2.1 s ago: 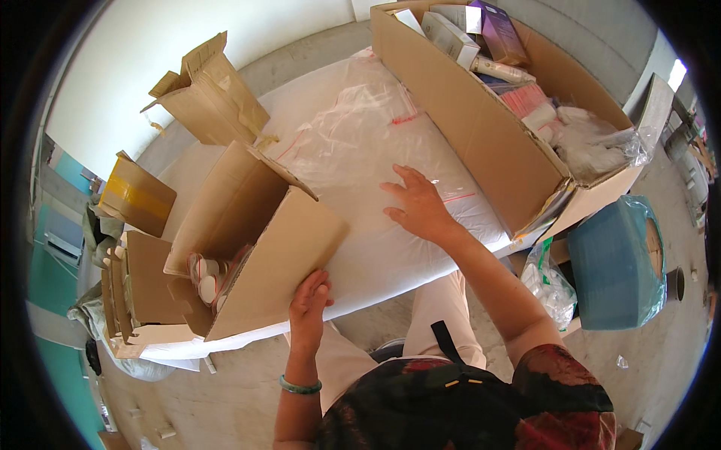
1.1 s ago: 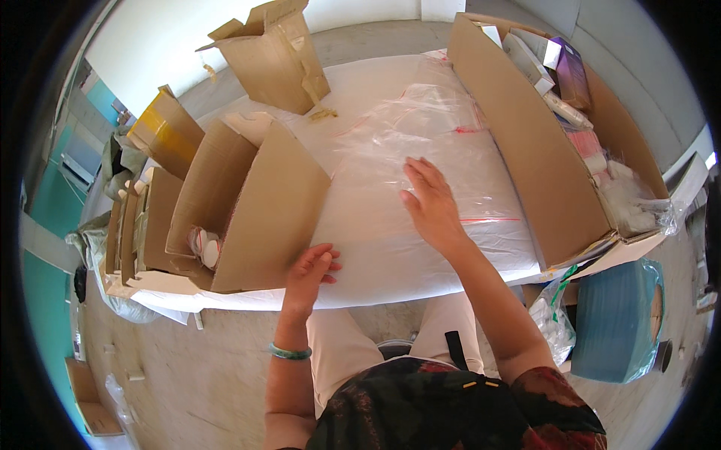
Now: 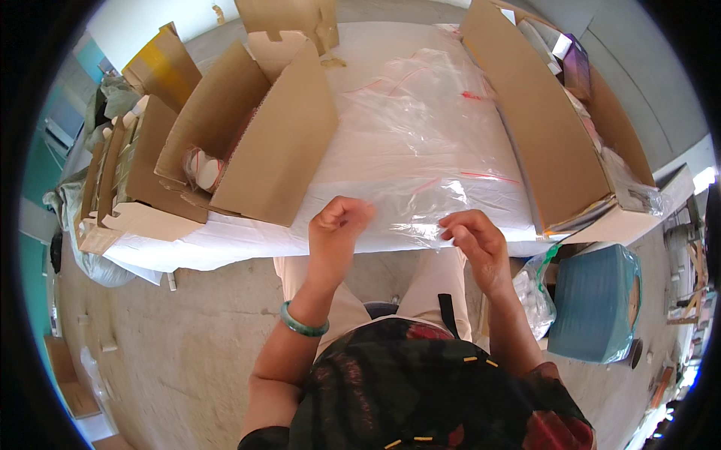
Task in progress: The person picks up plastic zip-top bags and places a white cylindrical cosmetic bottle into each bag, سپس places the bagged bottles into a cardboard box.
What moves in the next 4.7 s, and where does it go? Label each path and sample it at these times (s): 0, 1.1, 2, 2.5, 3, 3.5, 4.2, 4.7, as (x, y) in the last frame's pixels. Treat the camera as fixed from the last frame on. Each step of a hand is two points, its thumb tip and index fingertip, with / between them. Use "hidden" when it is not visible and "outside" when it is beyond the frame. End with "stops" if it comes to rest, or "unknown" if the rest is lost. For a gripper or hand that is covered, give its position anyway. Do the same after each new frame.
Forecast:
white cosmetic bottle with gold band: hidden hidden hidden hidden hidden (622, 97) (444, 168) (439, 173)
clear zip-top bag with red seal: (406, 214) (419, 203) (397, 179) (391, 178) (374, 186) (347, 189) (356, 189) (347, 197)
left hand: (369, 211)/(369, 209) (384, 216)/(389, 203) (378, 201)/(389, 170) (371, 206)/(379, 173) (349, 212)/(352, 179) (338, 220)/(332, 183) (371, 226)/(338, 176) (365, 225)/(334, 178)
right hand: (450, 237)/(449, 233) (453, 222)/(455, 205) (594, 161)/(597, 138) (577, 178)/(575, 164) (578, 170)/(577, 161) (623, 105)/(621, 89) (432, 188)/(445, 157) (430, 197)/(440, 155)

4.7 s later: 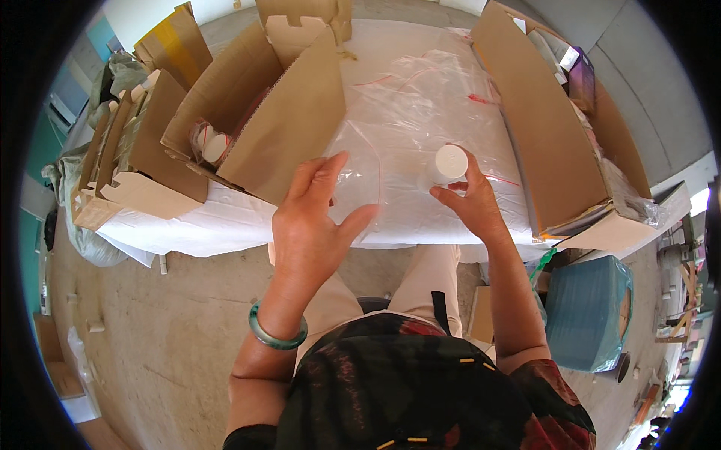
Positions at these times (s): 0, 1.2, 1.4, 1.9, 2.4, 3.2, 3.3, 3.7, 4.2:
white cosmetic bottle with gold band: (444, 168) (461, 204) (429, 220) (425, 238) (430, 198) (391, 218) (391, 222) (383, 229) (399, 224)
clear zip-top bag with red seal: (355, 180) (370, 244) (296, 267) (361, 258) (346, 210) (345, 237) (353, 249) (352, 245) (348, 239)
left hand: (369, 210)/(343, 159) (363, 231)/(372, 218) (374, 245)/(382, 235) (372, 252)/(381, 223) (346, 245)/(331, 205) (338, 230)/(336, 216) (343, 238)/(344, 224) (348, 226)/(356, 221) (327, 207)/(332, 207)
right hand: (433, 190)/(446, 150) (434, 236)/(449, 174) (401, 246)/(409, 193) (400, 271)/(402, 212) (420, 219)/(427, 177) (390, 237)/(389, 199) (390, 239)/(389, 200) (389, 245)/(383, 208) (417, 218)/(407, 202)

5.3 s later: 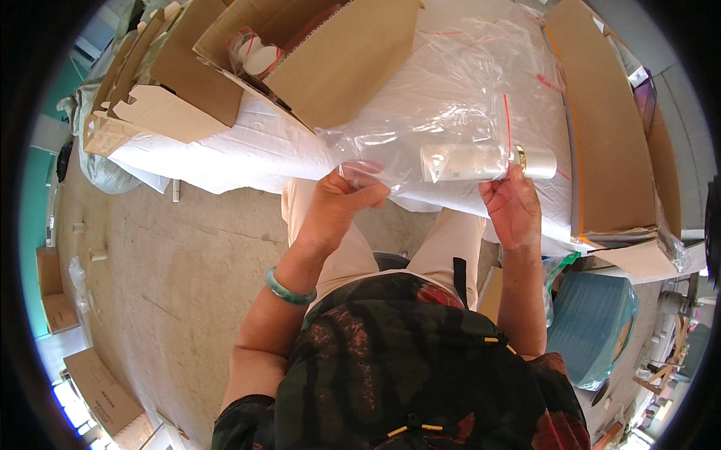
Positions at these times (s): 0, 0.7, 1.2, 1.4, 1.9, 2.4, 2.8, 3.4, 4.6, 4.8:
white cosmetic bottle with gold band: (488, 162) (447, 185) (432, 188) (410, 194) (425, 198) (436, 186) (426, 187) (435, 195) (419, 193) (421, 189)
clear zip-top bag with red seal: (422, 144) (405, 194) (399, 201) (402, 195) (423, 178) (431, 168) (425, 165) (436, 176) (416, 190) (421, 188)
left hand: (381, 192)/(378, 164) (406, 190)/(398, 159) (421, 172)/(424, 171) (420, 166)/(422, 166) (411, 178)/(401, 127) (387, 171)/(391, 159) (364, 151)/(383, 166) (389, 179)/(393, 161) (365, 176)/(373, 165) (373, 187)/(378, 164)
right hand: (519, 169)/(507, 155) (457, 197)/(459, 168) (448, 200)/(463, 150) (452, 203)/(464, 153) (472, 183)/(476, 171) (497, 168)/(488, 169) (493, 166)/(480, 171) (506, 167)/(488, 167) (469, 213)/(464, 198) (476, 201)/(475, 188)

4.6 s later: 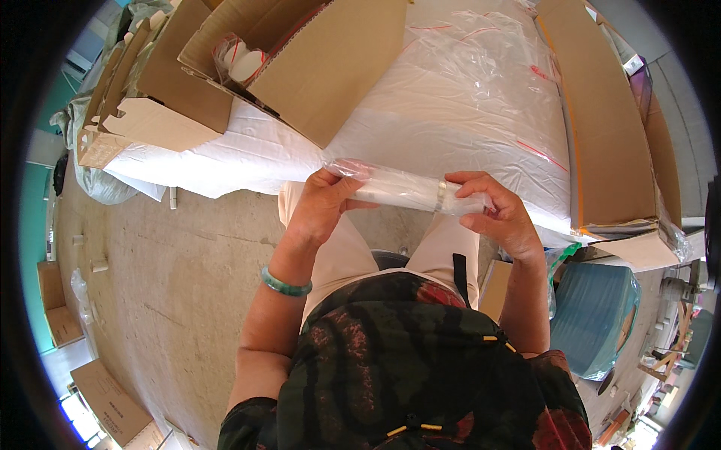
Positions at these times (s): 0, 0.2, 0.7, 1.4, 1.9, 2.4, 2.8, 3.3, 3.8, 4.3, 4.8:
open narrow cardboard box: (300, 58) (300, 58) (300, 58) (300, 58) (305, 31) (390, 52) (397, 51) (385, 47) stops
white cosmetic bottle with gold band: (415, 192) (416, 188) (416, 188) (426, 186) (534, 105) outside outside (338, 19) (345, 24) (345, 24) (384, 56)
clear zip-top bag with red seal: (411, 189) (416, 187) (413, 184) (426, 185) (534, 105) outside outside (338, 19) (346, 24) (346, 24) (396, 55)
left hand: (359, 177)/(367, 165) (368, 188)/(372, 164) (352, 162)/(359, 155) (358, 168)/(364, 162) (300, 77)/(281, 53) (315, 112)/(313, 96) (313, 105)/(314, 80) (297, 95)/(307, 50) (276, 104)/(269, 54) (318, 113)/(325, 68) (382, 49)/(418, 38)
right hand: (466, 210)/(460, 195) (473, 198)/(472, 185) (463, 220)/(469, 178) (480, 212)/(485, 165) (625, 162)/(616, 114) unknown

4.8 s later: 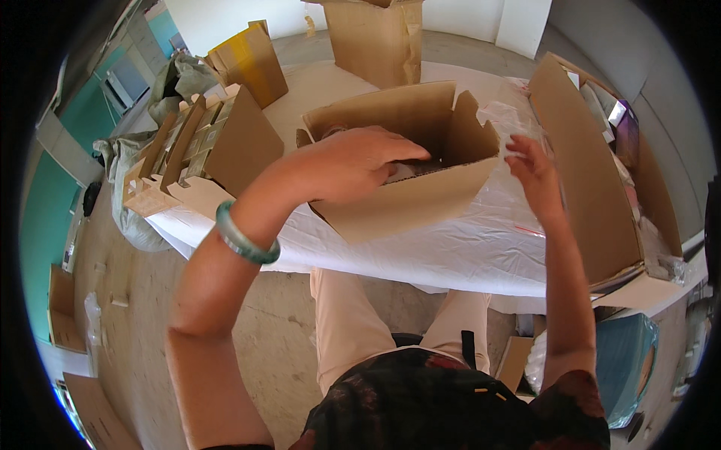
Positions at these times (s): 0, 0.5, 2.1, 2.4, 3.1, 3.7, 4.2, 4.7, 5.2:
open narrow cardboard box: (400, 163) (400, 163) (400, 163) (400, 163) (400, 163) (387, 163) (361, 153) (342, 140) (340, 140)
white cosmetic bottle with gold band: (397, 172) (377, 181) (390, 187) (371, 187) (368, 174) (368, 174) hidden hidden hidden
clear zip-top bag with red seal: (406, 171) (385, 178) (406, 174) (395, 176) (385, 171) (385, 171) hidden hidden hidden
left hand: (393, 173)/(419, 160) (376, 181)/(391, 175) (391, 182)/(403, 176) (388, 163)/(396, 162) (315, 139)/(330, 120) (314, 210)/(304, 196) (291, 181)/(277, 175) (272, 171)/(261, 153) (237, 195)/(219, 157)
right hand: (510, 159)/(512, 139) (482, 201)/(482, 186) (475, 216)/(473, 209) (475, 215)/(473, 208) (475, 214)/(473, 208) (469, 213)/(467, 206) (472, 212)/(470, 207) stops

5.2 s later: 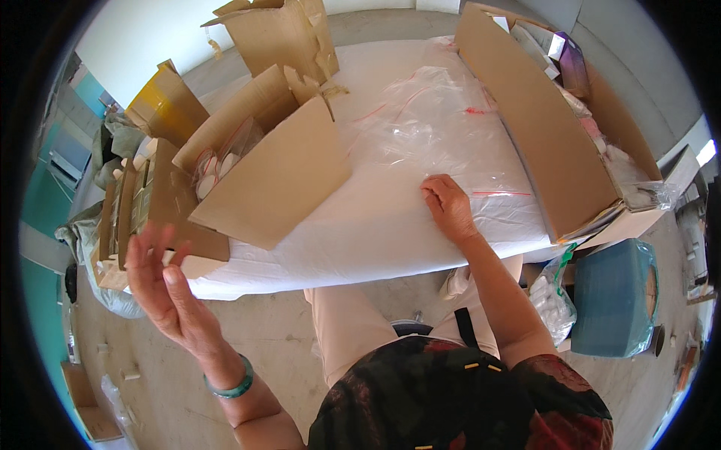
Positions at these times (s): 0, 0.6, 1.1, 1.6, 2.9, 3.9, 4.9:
clear zip-top bag with red seal: (402, 135) (402, 135) (402, 135) (402, 135) (402, 135) (432, 122) (449, 235)
left hand: (176, 265)/(148, 233) (330, 374)/(332, 370) (349, 340)/(339, 323) (371, 331)/(368, 323) (381, 299)/(384, 290) (365, 213)/(366, 202) (404, 234)/(415, 232)
right hand: (428, 193)/(426, 189) (425, 194)/(424, 189) (488, 181)/(477, 169) (686, 342)/(699, 283) (689, 289)/(709, 253) (493, 167)/(495, 154) (502, 218)/(503, 201)

